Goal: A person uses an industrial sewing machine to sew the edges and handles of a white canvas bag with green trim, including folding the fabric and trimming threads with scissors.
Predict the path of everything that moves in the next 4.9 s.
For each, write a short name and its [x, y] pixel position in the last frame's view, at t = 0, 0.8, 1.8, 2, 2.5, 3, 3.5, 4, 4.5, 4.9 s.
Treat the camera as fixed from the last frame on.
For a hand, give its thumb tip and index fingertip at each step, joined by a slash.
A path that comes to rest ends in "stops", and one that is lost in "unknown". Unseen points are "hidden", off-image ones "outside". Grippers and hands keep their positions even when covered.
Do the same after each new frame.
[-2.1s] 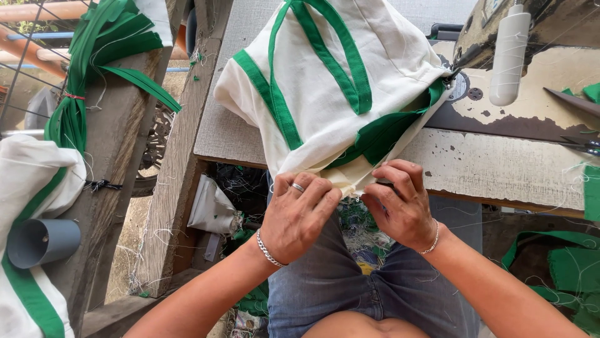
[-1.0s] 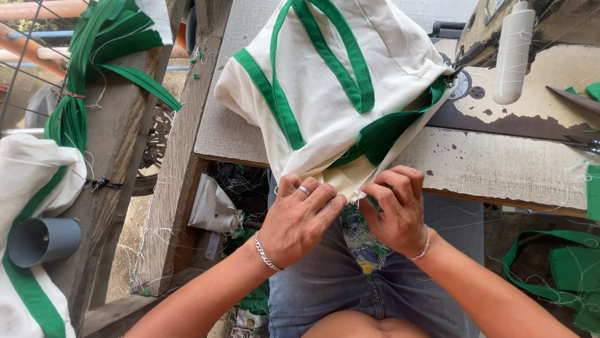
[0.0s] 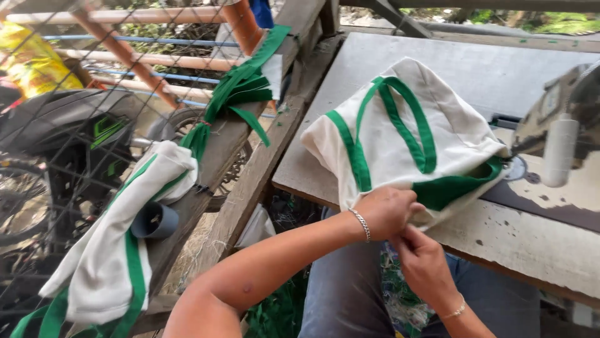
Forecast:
white canvas bag with green handles: [403, 146] [407, 143] [406, 159] [397, 153] [410, 129] [410, 129] [410, 129] [410, 129] [407, 132] [403, 136]
left hand: [418, 213]/[410, 211] [407, 175]/[403, 185] [371, 247]/[373, 250] [363, 242]/[378, 218] [369, 215]/[379, 203] [367, 213]/[370, 213] [368, 213]/[370, 208] [380, 212]/[377, 212] [378, 208]/[369, 212] [376, 199]/[370, 212]
right hand: [394, 234]/[395, 248] [394, 228]/[396, 233] [411, 236]/[409, 228] [404, 235]/[407, 238] [385, 210]/[386, 212] [395, 213]/[391, 212] [388, 212]/[390, 208] [392, 213]/[391, 210] [394, 210]/[389, 205] [383, 212]/[381, 200]

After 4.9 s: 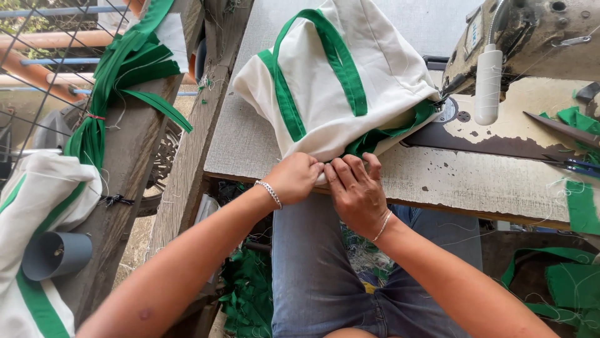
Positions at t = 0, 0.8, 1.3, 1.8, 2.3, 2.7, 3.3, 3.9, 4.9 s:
white canvas bag with green handles: [337, 89] [348, 122] [354, 126] [357, 133] [360, 144] [364, 157] [369, 154] [372, 152] [386, 126]
left hand: [321, 163]/[319, 178] [388, 197]/[395, 188] [389, 205]/[409, 190] [398, 240]/[410, 225] [359, 315]/[359, 301] [404, 310]/[402, 313] [438, 241]/[444, 210] [447, 244]/[448, 202] [459, 208]/[454, 179]
right hand: [330, 176]/[325, 164] [380, 224]/[372, 221] [392, 230]/[383, 225] [398, 237]/[390, 230] [419, 240]/[410, 237] [438, 245]/[436, 259] [445, 249]/[435, 245] [438, 247]/[438, 247] [453, 224]/[441, 222]

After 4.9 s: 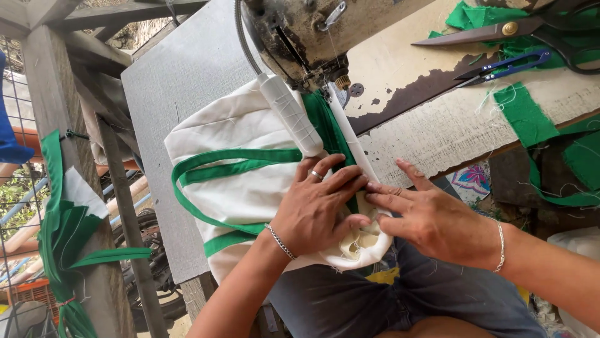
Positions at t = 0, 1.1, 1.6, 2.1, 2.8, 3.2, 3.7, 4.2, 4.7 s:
white canvas bag with green handles: [267, 174] [270, 187] [265, 184] [266, 185] [251, 152] [250, 148] [234, 120] [224, 110] [217, 111]
left hand: [370, 221]/[364, 177] [360, 234]/[374, 220] [361, 232]/[374, 227] [366, 234]/[368, 232] [340, 188]/[353, 175] [343, 178]/[347, 171] [331, 147]/[335, 138] [311, 135]/[323, 126] [316, 124]/[323, 118]
right hand: [394, 218]/[382, 223] [389, 224]/[384, 225] [386, 225]/[384, 226] [391, 226]/[382, 222] [366, 182]/[363, 178] [357, 177]/[359, 171] [346, 147]/[341, 139] [346, 127]/[337, 119] [347, 122]/[352, 125]

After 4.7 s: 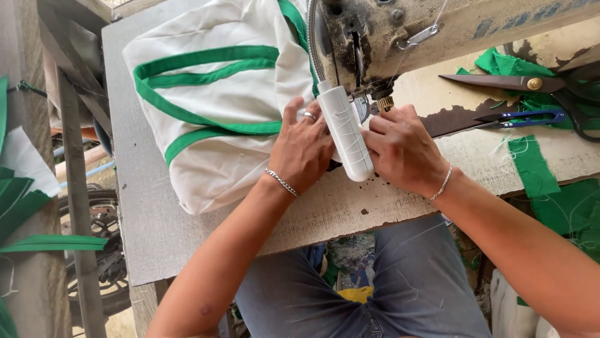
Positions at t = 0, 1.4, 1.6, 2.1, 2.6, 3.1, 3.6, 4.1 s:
white canvas bag with green handles: [225, 101] [246, 190] [249, 193] [288, 233] [242, 228] [267, 243] [259, 234] [258, 223]
left hand: [330, 138]/[337, 132] [361, 282]/[370, 279] [315, 233]/[348, 204] outside/[358, 323] [77, 265]/[124, 249] [344, 200]/[367, 183] [343, 167]/[360, 158] [345, 154]/[340, 133]
right hand: [363, 141]/[367, 146] [388, 210]/[383, 189] [373, 259]/[354, 256] [379, 256]/[358, 246] [322, 277]/[313, 298] [371, 273]/[368, 283] [392, 259]/[387, 236] [364, 195]/[372, 176]

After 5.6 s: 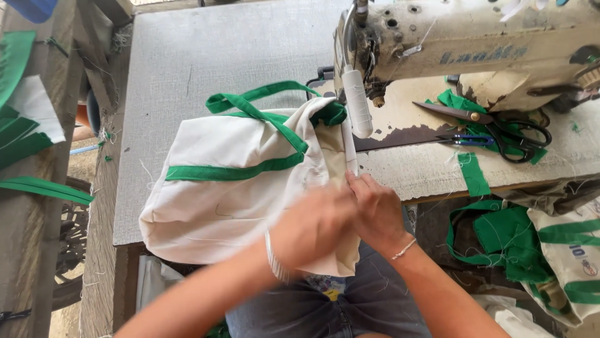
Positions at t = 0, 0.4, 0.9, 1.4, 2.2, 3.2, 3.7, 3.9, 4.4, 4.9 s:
white canvas bag with green handles: [251, 186] [247, 184] [252, 194] [255, 188] [280, 176] [269, 177] [273, 178] [272, 181] [268, 184] [279, 182]
left hand: [357, 229]/[353, 225] [348, 238]/[345, 220] [351, 262]/[343, 278] [395, 295]/[387, 303] [346, 179]/[338, 173] [355, 156]/[336, 166] [359, 152]/[351, 159] [365, 178]/[366, 156] [345, 170]/[348, 152] [355, 171]/[358, 163]
right hand: [345, 190]/[348, 181] [352, 198]/[349, 181] [351, 206]/[340, 190] [372, 235]/[364, 223] [353, 199]/[338, 204] [341, 211]/[353, 235] [343, 213]/[342, 231] [349, 213]/[333, 216] [341, 220]/[327, 216] [343, 224]/[344, 241]

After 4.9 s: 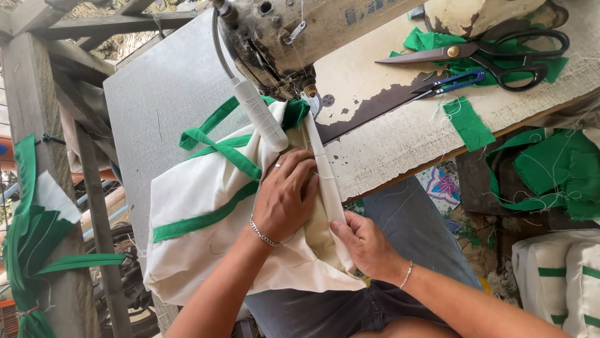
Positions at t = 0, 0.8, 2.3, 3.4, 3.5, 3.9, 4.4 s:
white canvas bag with green handles: [246, 207] [243, 205] [243, 204] [240, 218] [242, 211] [241, 204] [234, 202]
left hand: [316, 173]/[316, 162] [318, 183]/[320, 154] [319, 191]/[317, 178] [310, 151]/[314, 132] [300, 149]/[287, 116] [291, 126]/[273, 109] [238, 78]/[233, 72]
right hand: [331, 223]/[339, 239] [338, 223]/[345, 238] [336, 221]/[358, 236] [332, 227]/[328, 224] stops

